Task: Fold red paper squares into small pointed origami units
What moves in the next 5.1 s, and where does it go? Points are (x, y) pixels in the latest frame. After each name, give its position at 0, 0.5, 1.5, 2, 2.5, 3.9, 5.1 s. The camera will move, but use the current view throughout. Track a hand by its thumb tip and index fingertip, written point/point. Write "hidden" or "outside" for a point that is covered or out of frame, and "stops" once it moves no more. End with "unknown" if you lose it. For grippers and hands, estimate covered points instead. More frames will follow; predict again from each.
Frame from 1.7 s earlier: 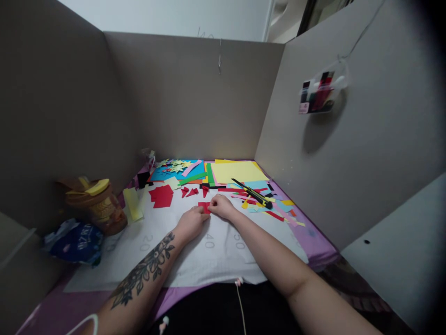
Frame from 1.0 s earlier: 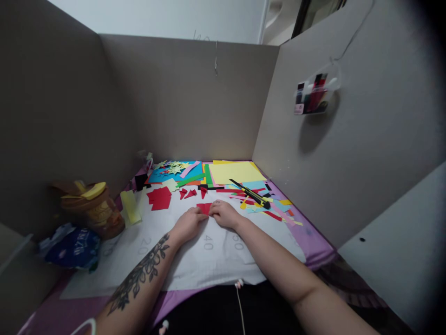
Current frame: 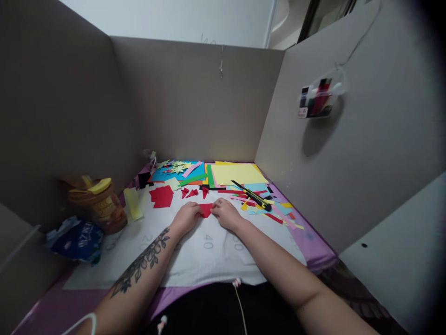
left hand: (198, 213)/(203, 216) (202, 211)/(202, 214) (203, 209)/(201, 213) (199, 208)/(200, 207) (196, 203)/(198, 203) (207, 208)/(204, 204) (199, 212)/(198, 207)
right hand: (215, 214)/(210, 215) (212, 218)/(206, 220) (212, 219)/(205, 220) (208, 220)/(201, 216) (201, 218)/(197, 210) (213, 208)/(211, 199) (210, 211)/(207, 213)

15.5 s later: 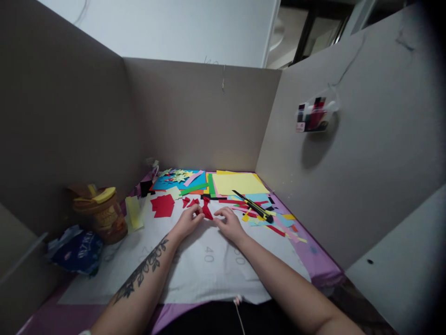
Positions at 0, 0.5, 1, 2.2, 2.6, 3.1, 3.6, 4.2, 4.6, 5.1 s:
red origami paper: (207, 213) (204, 213) (207, 220) (205, 215) (204, 213) (204, 213) (207, 213) (211, 214) (215, 209) (214, 208)
left hand: (203, 214)/(202, 216) (208, 217)/(206, 212) (205, 217)/(207, 221) (213, 218)/(208, 216) (211, 215)/(206, 216) (211, 216)/(206, 216) (209, 220)/(209, 214) (208, 218)/(207, 208) (211, 216)/(207, 221) (211, 216)/(208, 220)
right hand: (216, 218)/(215, 217) (214, 218)/(214, 221) (214, 221)/(211, 219) (215, 217)/(217, 215) (215, 216)/(218, 213) (219, 218)/(216, 216) (217, 216)/(214, 217) (213, 219)/(214, 217) (212, 214)/(212, 213) (216, 210)/(216, 207)

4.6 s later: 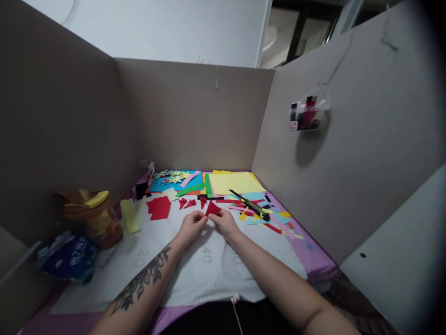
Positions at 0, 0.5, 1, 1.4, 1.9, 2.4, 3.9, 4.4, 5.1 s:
left hand: (208, 217)/(205, 222) (208, 217)/(205, 222) (206, 218)/(205, 221) (205, 213)/(206, 214) (207, 218)/(204, 219) (205, 219)/(204, 219) (205, 217)/(204, 218) (207, 219)/(202, 219) (205, 216)/(196, 215)
right hand: (209, 215)/(209, 214) (213, 211)/(213, 208) (216, 209)/(217, 210) (212, 214)/(213, 213) (212, 218)/(211, 217) (211, 218)/(210, 212) (210, 218)/(212, 213) (210, 217)/(214, 207) (215, 212)/(221, 201)

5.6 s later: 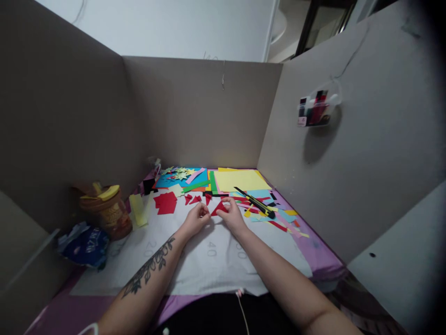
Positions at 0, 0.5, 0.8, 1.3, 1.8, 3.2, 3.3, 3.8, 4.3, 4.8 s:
red origami paper: (219, 208) (217, 210) (214, 211) (212, 210) (211, 210) (210, 214) (209, 215) (211, 219) (204, 208) (210, 212)
left hand: (210, 215)/(208, 213) (213, 216)/(211, 219) (210, 215)/(208, 219) (211, 213)/(208, 217) (211, 213)/(209, 214) (209, 216)/(207, 213) (210, 217)/(207, 213) (211, 214)/(211, 218) (200, 202)/(200, 208) (206, 208)/(205, 212)
right hand: (217, 211)/(223, 202) (215, 214)/(218, 205) (220, 208)/(225, 201) (214, 213)/(216, 210) (214, 213)/(216, 212) (220, 214)/(216, 214) (218, 213)/(216, 214) (215, 215)/(214, 219) (223, 207)/(222, 210) (217, 214)/(214, 208)

